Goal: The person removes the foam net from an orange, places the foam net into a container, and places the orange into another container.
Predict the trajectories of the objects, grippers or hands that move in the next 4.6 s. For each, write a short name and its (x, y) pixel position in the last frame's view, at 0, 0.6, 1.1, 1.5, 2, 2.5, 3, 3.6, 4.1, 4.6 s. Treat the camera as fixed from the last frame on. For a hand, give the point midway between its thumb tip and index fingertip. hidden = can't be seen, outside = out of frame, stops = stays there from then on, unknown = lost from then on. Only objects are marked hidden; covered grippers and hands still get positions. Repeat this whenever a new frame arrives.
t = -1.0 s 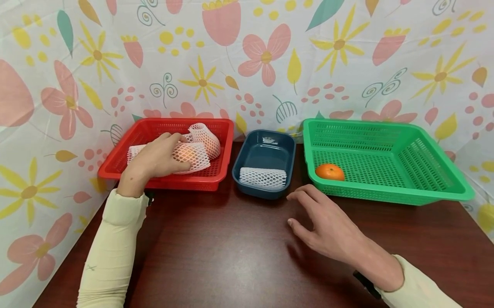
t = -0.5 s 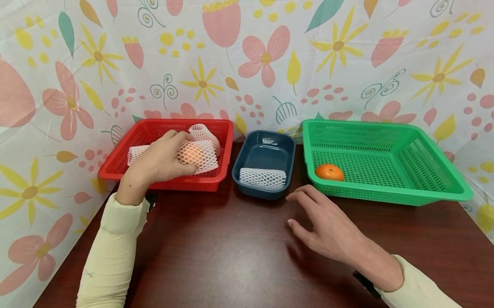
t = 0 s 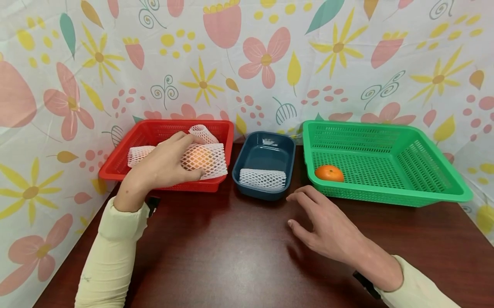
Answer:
orange: (199, 160) (215, 170) (232, 182) (245, 188) (254, 194) (262, 198) (267, 203) (270, 208) (272, 209) (276, 211)
white foam net: (205, 161) (220, 171) (237, 184) (250, 190) (258, 196) (266, 201) (270, 206) (272, 211) stops
left hand: (211, 160) (227, 170) (244, 182) (254, 188) (263, 194) (271, 197) (276, 202) (281, 206) (285, 209) (287, 209)
right hand: (296, 212) (296, 211) (297, 210) (297, 208) (299, 206) (296, 206) (296, 213) (292, 218) (290, 220) (285, 220)

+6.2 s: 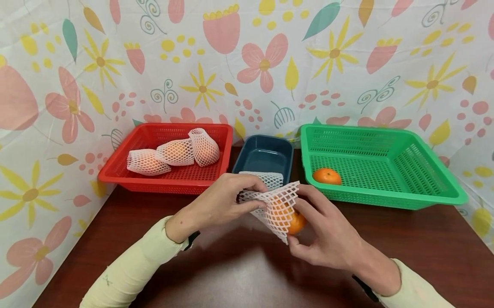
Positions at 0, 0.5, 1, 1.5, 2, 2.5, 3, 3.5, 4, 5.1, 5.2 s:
orange: (288, 216) (293, 211) (298, 203) (305, 194) (315, 187) (327, 177) (340, 166) (350, 159) (354, 153) (356, 161) (357, 162)
white foam net: (275, 208) (273, 201) (267, 192) (262, 179) (260, 172) (257, 164) (260, 158) (265, 153) (270, 152) (270, 161) (270, 162)
left hand: (275, 203) (272, 194) (266, 186) (257, 175) (253, 170) (251, 165) (255, 158) (261, 154) (267, 151) (268, 158) (268, 158)
right hand: (297, 220) (299, 212) (303, 205) (313, 198) (322, 188) (334, 178) (348, 166) (358, 157) (361, 149) (362, 159) (363, 160)

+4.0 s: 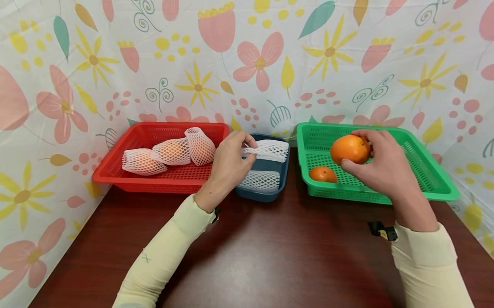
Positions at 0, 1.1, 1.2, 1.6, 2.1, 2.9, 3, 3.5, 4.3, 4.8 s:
orange: (350, 151) (352, 160) (353, 160) (352, 164) (350, 168) (349, 173) (349, 173) stops
white foam net: (267, 151) (267, 160) (267, 161) (267, 162) (265, 158) (265, 163) (265, 163) (266, 163) (264, 162) (262, 160)
left hand: (263, 150) (265, 157) (265, 157) (265, 159) (262, 156) (262, 162) (262, 162) (268, 165) (263, 158) (255, 154)
right hand: (357, 148) (357, 157) (359, 158) (358, 162) (356, 167) (355, 173) stops

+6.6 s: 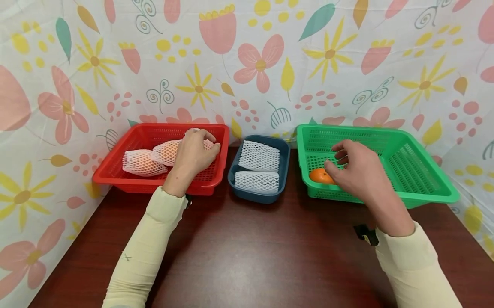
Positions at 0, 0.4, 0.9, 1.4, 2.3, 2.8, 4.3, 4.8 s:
left hand: (223, 144) (221, 142) (212, 136) (213, 135) (211, 141) (213, 147) (212, 160) (212, 159)
right hand: (337, 158) (328, 165) (318, 184) (317, 201) (315, 203) (314, 204) (299, 214) (300, 214)

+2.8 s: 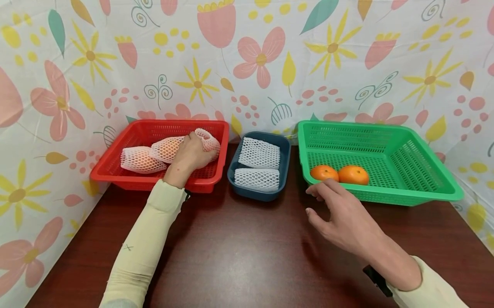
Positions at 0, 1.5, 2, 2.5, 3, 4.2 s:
white foam net: (207, 144) (205, 152) (205, 153) (207, 156) (209, 156) (204, 148)
left hand: (212, 145) (211, 158) (212, 156) (211, 153) (214, 155) (211, 147)
right hand: (315, 202) (300, 213) stops

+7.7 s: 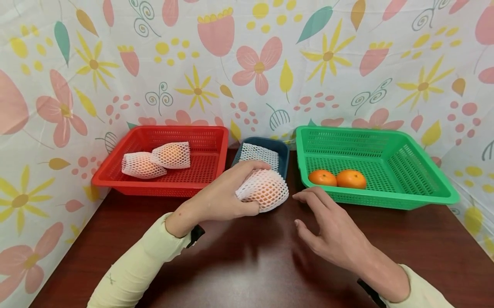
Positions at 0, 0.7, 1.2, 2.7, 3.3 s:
orange: (266, 189) (273, 200) (276, 204) (283, 212) (288, 217)
white foam net: (263, 190) (269, 200) (273, 204) (279, 213) (281, 218)
left hand: (272, 186) (279, 197) (283, 201) (290, 206) (293, 209)
right hand: (302, 210) (301, 210) (309, 206) (303, 214) (298, 219)

